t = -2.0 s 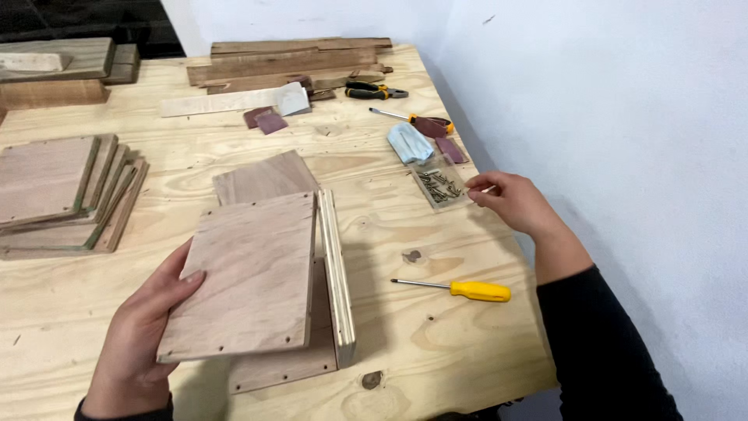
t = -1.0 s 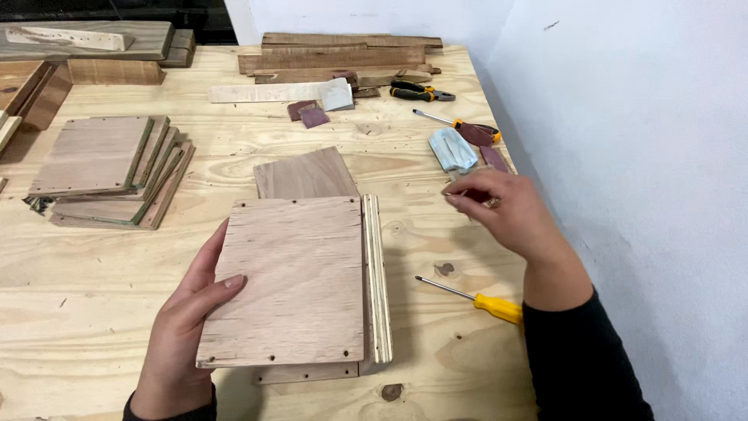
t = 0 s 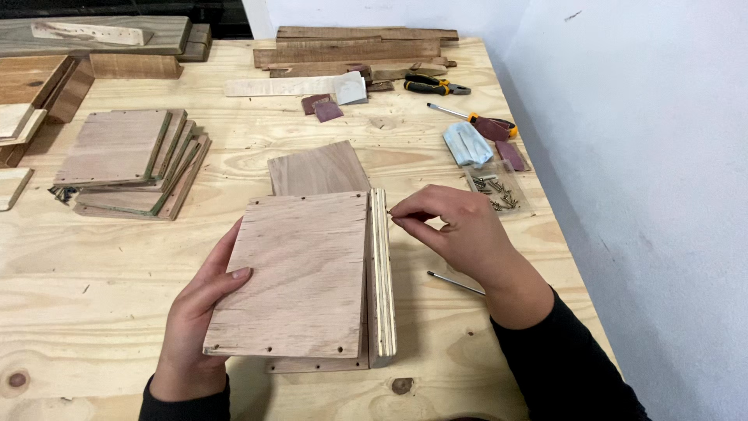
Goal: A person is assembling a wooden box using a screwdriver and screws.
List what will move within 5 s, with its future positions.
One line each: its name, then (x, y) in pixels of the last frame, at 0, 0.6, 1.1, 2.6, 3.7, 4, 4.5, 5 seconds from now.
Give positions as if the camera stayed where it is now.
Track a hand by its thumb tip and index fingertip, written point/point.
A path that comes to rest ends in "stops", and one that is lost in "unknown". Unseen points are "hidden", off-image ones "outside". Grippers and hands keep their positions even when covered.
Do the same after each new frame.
small brass screw: hidden hidden hidden hidden hidden (438, 271) (406, 320) (412, 315)
right hand: (400, 215)/(395, 217) (395, 217)/(396, 207) (394, 211)/(386, 188) (416, 191)/(400, 177) (505, 195)/(499, 199) (440, 269)/(443, 263) (415, 328)/(413, 325) (416, 332)/(414, 312)

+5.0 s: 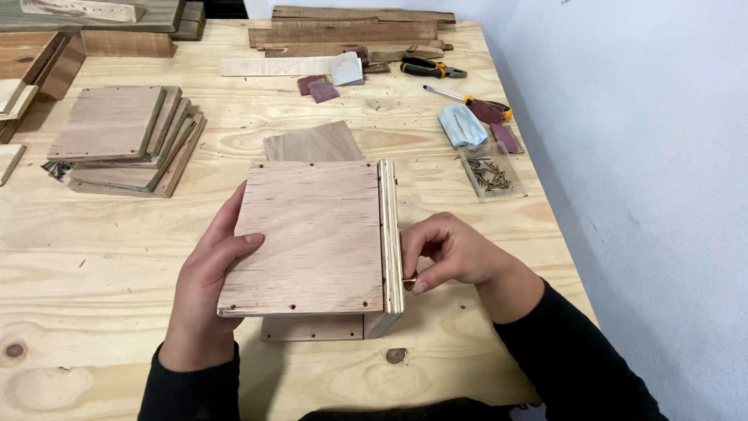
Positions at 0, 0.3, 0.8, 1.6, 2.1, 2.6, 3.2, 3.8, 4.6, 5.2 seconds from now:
yellow-handled screwdriver: (476, 264) (476, 264) (476, 264) (476, 264) (498, 252) (503, 292) (496, 289) (495, 291) (510, 213) (491, 196)
right hand: (413, 294)/(412, 275) (409, 293)/(414, 276) (397, 287)/(402, 275) (433, 275)/(433, 260) (496, 271)/(509, 264) (508, 298)/(520, 285) (505, 292)/(508, 278) (512, 285)/(504, 279) (517, 236)/(513, 227) (496, 201)/(502, 188)

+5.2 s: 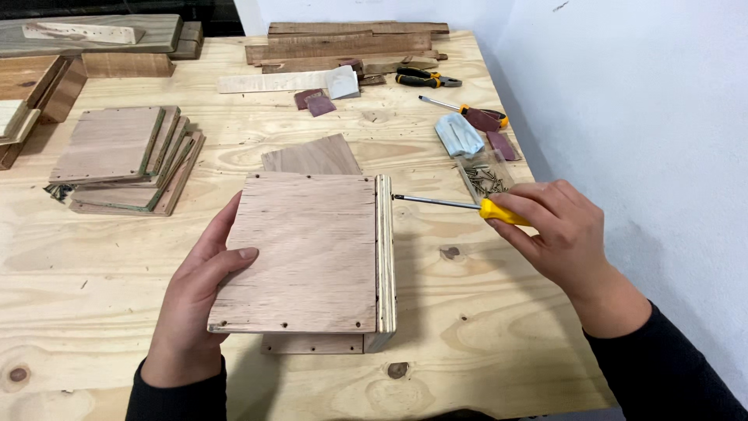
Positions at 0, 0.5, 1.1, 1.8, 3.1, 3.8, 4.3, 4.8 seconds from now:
yellow-handled screwdriver: (483, 208) (475, 209) (469, 202) (470, 190) (470, 252) stops
small brass screw: hidden hidden hidden hidden hidden (426, 236) (401, 239) (391, 238)
left hand: (252, 254)/(246, 194) (251, 254)/(246, 196) (251, 252)/(247, 194) (248, 253)/(243, 197) (249, 246)/(246, 192) (250, 259)/(256, 229) (258, 253)/(268, 213) (256, 247)/(260, 207)
right hand: (489, 212)/(494, 199) (479, 212)/(487, 200) (481, 216)/(481, 195) (476, 196)/(482, 179) (480, 186)/(480, 187) (435, 243)/(440, 235) (415, 247)/(422, 239) (407, 246)/(413, 240)

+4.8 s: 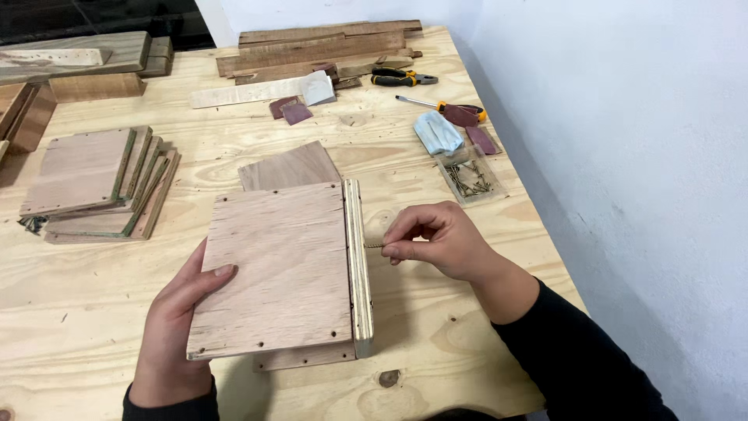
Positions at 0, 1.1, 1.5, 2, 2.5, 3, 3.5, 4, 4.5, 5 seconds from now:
yellow-handled screwdriver: (453, 254) (453, 254) (453, 254) (453, 254) (453, 254) (453, 254) (449, 255) (477, 234) (476, 246) (474, 247)
right hand: (387, 255)/(392, 248) (382, 248)/(380, 247) (377, 243)/(386, 247) (370, 253)/(372, 243) (378, 235)/(387, 273) (377, 251)/(371, 263) (454, 274)/(456, 249) (505, 259)/(505, 244) stops

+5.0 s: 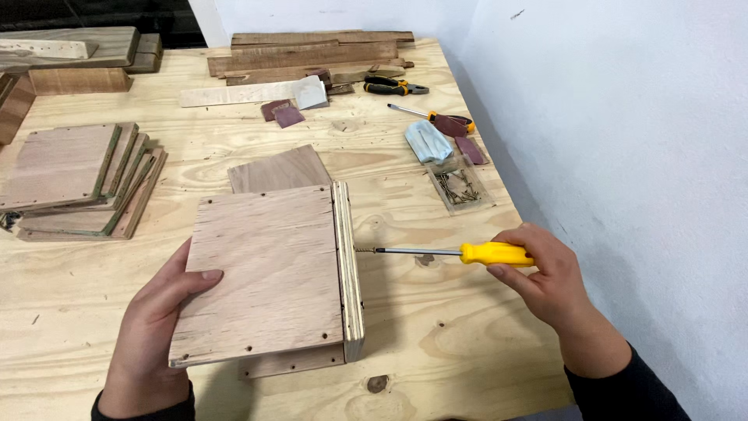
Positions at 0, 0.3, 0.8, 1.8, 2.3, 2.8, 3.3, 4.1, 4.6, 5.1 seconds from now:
yellow-handled screwdriver: (464, 253) (470, 253) (460, 246) (444, 259) (450, 244) (451, 245) (459, 243) (448, 244) (449, 246) (456, 249)
left hand: (215, 277)/(221, 228) (218, 274)/(223, 226) (215, 274)/(226, 224) (219, 271)/(209, 208) (224, 271)/(212, 208) (225, 269)/(207, 210) (235, 264)/(217, 203) (224, 261)/(205, 200) stops
right hand: (489, 263)/(494, 245) (488, 259)/(504, 245) (484, 263)/(486, 234) (469, 267)/(452, 252) (466, 232)/(463, 225) (466, 247)/(472, 230) (471, 246)/(473, 230) (463, 239)/(457, 221) (466, 244)/(458, 224) (464, 244)/(463, 229)

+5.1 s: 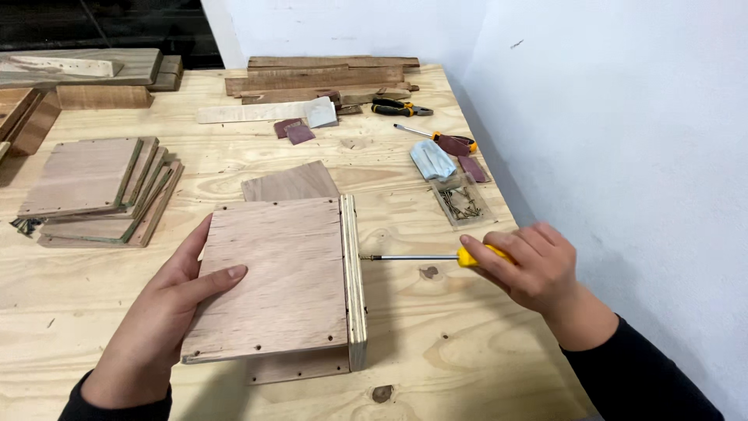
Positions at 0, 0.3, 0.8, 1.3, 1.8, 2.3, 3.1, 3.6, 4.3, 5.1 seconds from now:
yellow-handled screwdriver: (460, 257) (452, 261) (455, 269) (461, 254) (454, 258) (451, 263) (449, 259) (444, 248) (450, 254) (444, 246)
left hand: (240, 269)/(226, 211) (237, 268)/(225, 210) (241, 268)/(225, 212) (242, 267)/(222, 212) (239, 268)/(225, 211) (241, 265)/(225, 209) (243, 266)/(229, 209) (242, 265)/(224, 210) (258, 249)/(244, 221) (261, 244)/(247, 220)
right hand: (466, 257)/(466, 242) (463, 275)/(460, 261) (460, 265)/(459, 274) (467, 256)/(470, 240) (464, 270)/(461, 252) (457, 270)/(447, 288) (457, 271)/(453, 267) (446, 255)/(449, 236) (449, 259)/(449, 232) (441, 251)/(440, 226)

